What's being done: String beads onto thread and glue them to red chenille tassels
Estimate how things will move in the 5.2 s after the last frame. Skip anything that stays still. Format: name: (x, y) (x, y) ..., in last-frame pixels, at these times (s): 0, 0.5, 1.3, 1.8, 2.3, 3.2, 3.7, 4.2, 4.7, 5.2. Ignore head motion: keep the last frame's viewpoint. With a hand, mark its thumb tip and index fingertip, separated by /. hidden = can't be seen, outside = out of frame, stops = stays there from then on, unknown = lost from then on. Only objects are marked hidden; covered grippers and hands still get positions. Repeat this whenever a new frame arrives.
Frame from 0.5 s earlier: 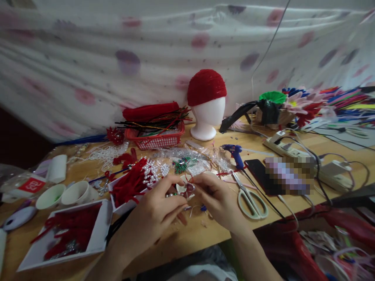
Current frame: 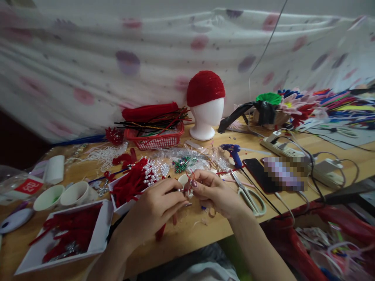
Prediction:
beaded red tassel ornament with thread: (187, 192) (181, 194) (171, 211) (181, 212) (189, 228) (190, 227) (196, 215) (193, 196) (190, 194) (187, 200)
left hand: (186, 198)/(187, 206) (184, 200)/(181, 204) (189, 179)/(188, 192) (196, 186)/(191, 197) (203, 194)/(207, 211) (207, 201)/(204, 201) (196, 185)/(195, 194) (193, 182)/(186, 185) (192, 183)/(186, 184) (189, 188)/(185, 196)
right hand: (191, 183)/(193, 187) (182, 182)/(184, 191) (183, 194)/(180, 199) (195, 199)/(185, 200) (206, 210)/(204, 223) (206, 216)/(205, 225) (211, 211)/(203, 209) (201, 189)/(197, 191) (200, 185)/(193, 184) (193, 187)/(193, 195)

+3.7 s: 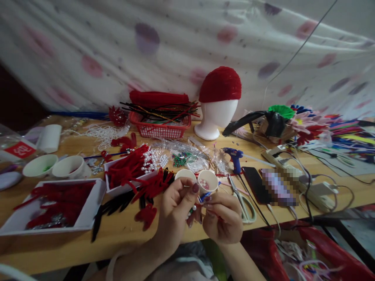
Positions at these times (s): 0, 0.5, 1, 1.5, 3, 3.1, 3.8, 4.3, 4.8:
beaded red tassel ornament with thread: (195, 212) (193, 192) (190, 189) (187, 195) (174, 221) (174, 220) (173, 212) (182, 215) (180, 203)
left hand: (201, 183)/(195, 191) (196, 178)/(187, 180) (194, 179)/(187, 179) (191, 183)/(184, 190) (178, 210)/(176, 211) (177, 203)/(174, 205) (175, 200)/(174, 205) (191, 208)/(189, 208) (194, 199)/(196, 195)
right hand: (211, 211)/(203, 207) (203, 187)/(199, 188) (202, 183)/(195, 180) (196, 184)/(193, 191) (182, 208)/(182, 210) (181, 204)/(180, 206) (179, 197)/(180, 204) (186, 210)/(185, 218) (193, 198)/(200, 211)

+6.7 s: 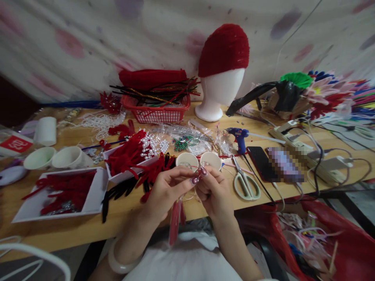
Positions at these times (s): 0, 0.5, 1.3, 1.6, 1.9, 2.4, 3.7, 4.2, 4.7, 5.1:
left hand: (198, 182)/(198, 175) (193, 180)/(191, 177) (194, 182)/(194, 179) (194, 182)/(192, 180) (193, 183)/(194, 181) (195, 187)/(195, 184) (190, 195)/(192, 194) (194, 193)/(193, 194) (192, 199)/(191, 197) (193, 198)/(195, 199)
right hand: (202, 169)/(201, 180) (196, 170)/(200, 183) (195, 172)/(194, 182) (195, 175)/(192, 180) (197, 174)/(195, 181) (194, 174)/(192, 183) (194, 180)/(191, 186) (193, 181)/(190, 187) (196, 186)/(193, 191) (198, 186)/(194, 196)

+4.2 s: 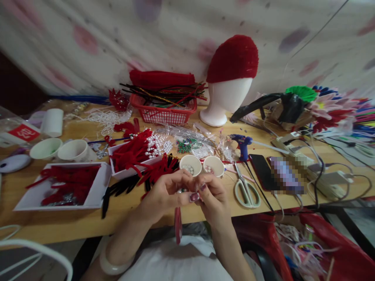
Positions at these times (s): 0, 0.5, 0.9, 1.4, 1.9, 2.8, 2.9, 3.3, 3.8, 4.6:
beaded red tassel ornament with thread: (180, 206) (181, 207) (181, 208) (185, 196) (181, 192) (186, 198) (186, 198) (185, 206) (182, 211) (182, 212)
left hand: (199, 195)/(198, 196) (197, 200)/(196, 199) (198, 200)/(200, 201) (211, 206)/(200, 203) (203, 198)/(194, 194) (204, 220)/(202, 210) (203, 214)/(203, 208) (210, 201)/(204, 209) (205, 207)/(205, 204) (208, 199)/(199, 197)
right hand: (199, 183)/(195, 189) (201, 188)/(198, 193) (204, 188)/(199, 198) (207, 190)/(199, 199) (203, 192)/(202, 197) (208, 206)/(214, 210) (210, 208)/(215, 209) (209, 208)/(213, 207) (211, 201)/(213, 201) (217, 200)/(211, 197)

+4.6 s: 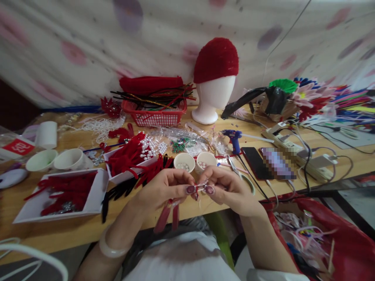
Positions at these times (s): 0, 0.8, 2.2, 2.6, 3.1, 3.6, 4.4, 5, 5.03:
beaded red tassel ornament with thread: (175, 203) (178, 189) (176, 187) (175, 183) (176, 185) (179, 182) (181, 190) (191, 178) (192, 176)
left hand: (197, 189)/(191, 189) (191, 173)/(191, 177) (184, 162)/(184, 170) (177, 160)/(179, 166) (178, 160)/(180, 166) (180, 164)/(181, 170) (176, 174)/(179, 181) (192, 158)/(193, 168) (192, 157)/(194, 167)
right hand: (205, 188)/(201, 187) (191, 171)/(182, 168) (190, 166)/(190, 174) (190, 170)/(188, 170) (191, 176)/(188, 178) (190, 171)/(186, 175) (191, 170)/(189, 179) (203, 159)/(200, 163) (203, 158)/(201, 163)

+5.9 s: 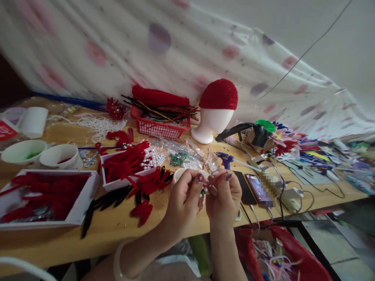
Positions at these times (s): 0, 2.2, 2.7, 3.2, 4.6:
beaded red tassel ornament with thread: (203, 192) hidden hidden (192, 188) (186, 174)

